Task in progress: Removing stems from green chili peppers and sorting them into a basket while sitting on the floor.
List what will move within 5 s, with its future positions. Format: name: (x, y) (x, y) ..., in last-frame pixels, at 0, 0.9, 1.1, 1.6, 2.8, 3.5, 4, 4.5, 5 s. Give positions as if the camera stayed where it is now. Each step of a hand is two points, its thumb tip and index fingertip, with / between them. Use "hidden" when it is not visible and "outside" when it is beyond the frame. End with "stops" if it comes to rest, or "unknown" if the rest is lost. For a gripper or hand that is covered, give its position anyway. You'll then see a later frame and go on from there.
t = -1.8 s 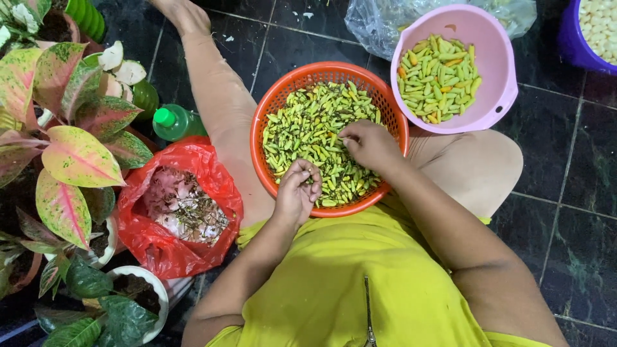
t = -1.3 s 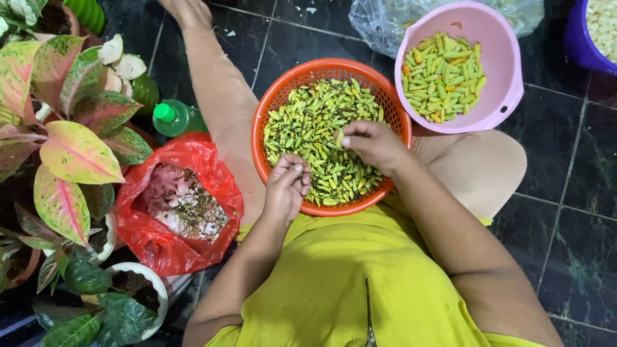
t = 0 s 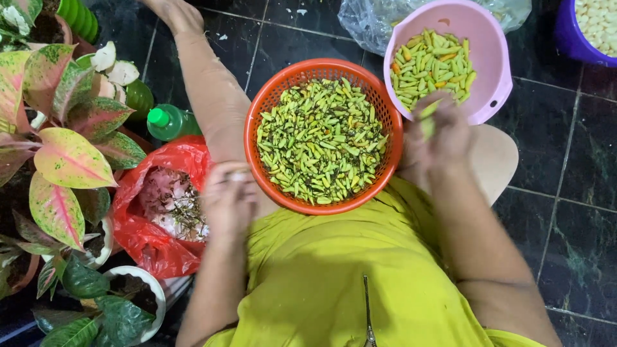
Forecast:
small bunch of green chili peppers: hidden hidden hidden hidden (342, 138) (349, 143) (376, 138) (377, 145) (363, 152)
left hand: (242, 173)/(241, 164) (198, 199)/(189, 187) (190, 197)/(185, 190) (162, 194)/(177, 205) (326, 145)/(327, 130) (328, 141)/(330, 143) (327, 138)/(333, 140) (365, 159)/(365, 151) (346, 145)/(349, 145)
right hand: (436, 107)/(436, 106) (295, 133)/(287, 115) (311, 167)/(300, 152) (348, 132)/(339, 126) (349, 140)/(347, 133) (352, 146)/(347, 139) (385, 128)/(371, 134) (379, 139)/(372, 141) (352, 157)/(355, 148)

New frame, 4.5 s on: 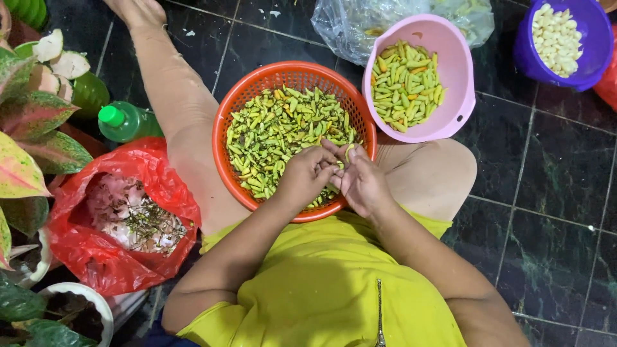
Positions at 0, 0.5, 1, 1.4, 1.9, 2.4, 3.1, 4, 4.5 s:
small bunch of green chili peppers: (347, 154) (333, 161) hidden hidden hidden hidden hidden hidden hidden
slender pale green chili pepper: hidden hidden hidden hidden (314, 150) (300, 156) (296, 158) (291, 163) (297, 170)
left hand: (335, 168)/(335, 160) (316, 154)/(319, 154) (136, 171)/(149, 182) (149, 206)/(148, 209) (163, 169)/(149, 156) (310, 164)/(312, 160) (306, 168)/(307, 158) (310, 171)/(308, 162) (313, 172)/(313, 164)
right hand: (349, 149)/(342, 150) (322, 166)/(325, 157) (406, 103)/(404, 79) (322, 157)/(325, 153) (326, 158)/(324, 152) (314, 177)/(311, 170) (327, 158)/(326, 154) (321, 170)/(318, 161) (322, 170)/(320, 163)

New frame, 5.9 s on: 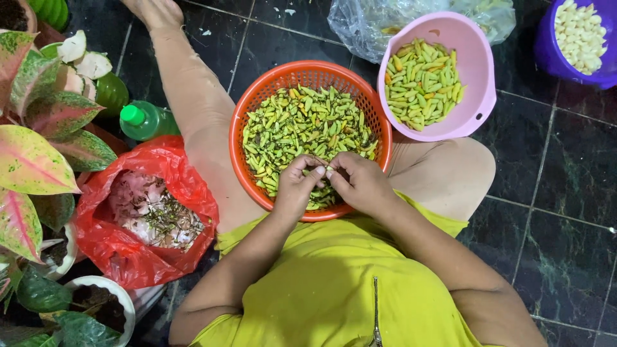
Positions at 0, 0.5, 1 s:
small green chili pepper: (329, 169) (346, 170) hidden
left hand: (323, 168)/(322, 167) (306, 161)/(311, 163) (318, 162)/(316, 165)
right hand: (331, 173)/(333, 171) (345, 169)/(339, 171) (316, 179)/(317, 170)

